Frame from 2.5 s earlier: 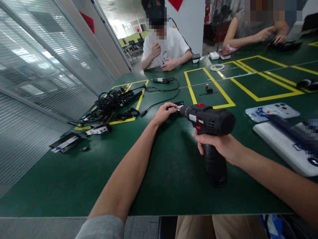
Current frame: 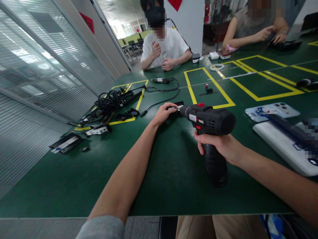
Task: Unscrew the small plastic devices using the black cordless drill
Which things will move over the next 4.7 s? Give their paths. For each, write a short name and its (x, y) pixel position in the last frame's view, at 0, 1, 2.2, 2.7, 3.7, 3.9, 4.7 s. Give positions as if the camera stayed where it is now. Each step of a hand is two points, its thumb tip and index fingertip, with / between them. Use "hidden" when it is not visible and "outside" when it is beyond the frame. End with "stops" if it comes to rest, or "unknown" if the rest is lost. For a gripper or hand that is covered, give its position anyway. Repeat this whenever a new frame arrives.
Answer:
black cordless drill: (210, 125) (210, 125) (209, 126) (209, 126) (216, 120) stops
right hand: (194, 136)/(195, 139) (194, 137)/(195, 140) (193, 137)/(194, 139) (194, 137)/(194, 139) (200, 134)/(197, 134) (204, 132)/(201, 132) (203, 134)/(200, 134)

